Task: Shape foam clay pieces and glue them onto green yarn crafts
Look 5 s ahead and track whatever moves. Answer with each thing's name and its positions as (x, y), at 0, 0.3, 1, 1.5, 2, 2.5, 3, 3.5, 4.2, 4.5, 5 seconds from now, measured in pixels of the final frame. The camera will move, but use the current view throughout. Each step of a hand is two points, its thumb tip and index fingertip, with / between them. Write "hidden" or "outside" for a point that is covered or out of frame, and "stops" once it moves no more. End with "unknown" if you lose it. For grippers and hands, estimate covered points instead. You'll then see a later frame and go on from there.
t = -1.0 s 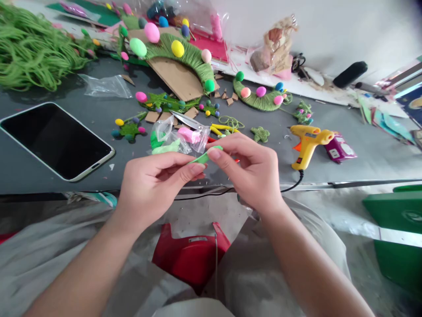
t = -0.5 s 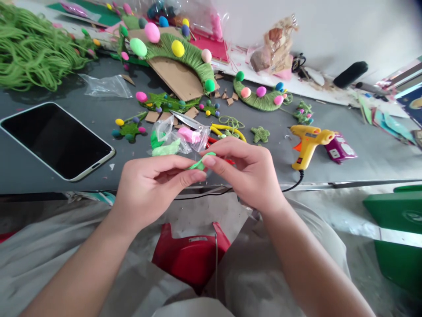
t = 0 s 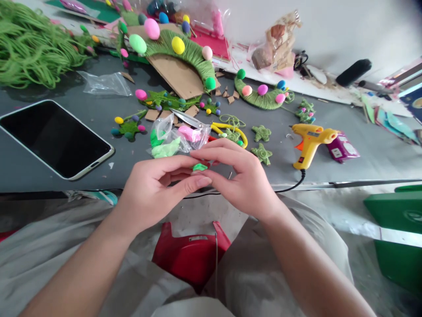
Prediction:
small green foam clay piece: (200, 167) (203, 170) (232, 161) (250, 156) (242, 162) (236, 164) (230, 165) (232, 165) stops
left hand: (210, 179)/(206, 170) (206, 168)/(204, 170) (201, 137)/(230, 150) (239, 154)/(241, 155) (243, 167)/(238, 150) (237, 174)/(234, 151) (227, 154)/(227, 152) (234, 160)/(232, 157) (235, 162)/(233, 158) (235, 162)/(233, 157) (237, 164)/(235, 161)
right hand: (200, 169)/(187, 159) (202, 169)/(189, 161) (232, 149)/(237, 156) (241, 157)/(241, 154) (235, 167)/(238, 160) (229, 176)/(221, 158) (229, 174)/(229, 164) (229, 173)/(229, 165) (230, 168)/(238, 174) (240, 165)/(231, 154) (231, 172)/(229, 158)

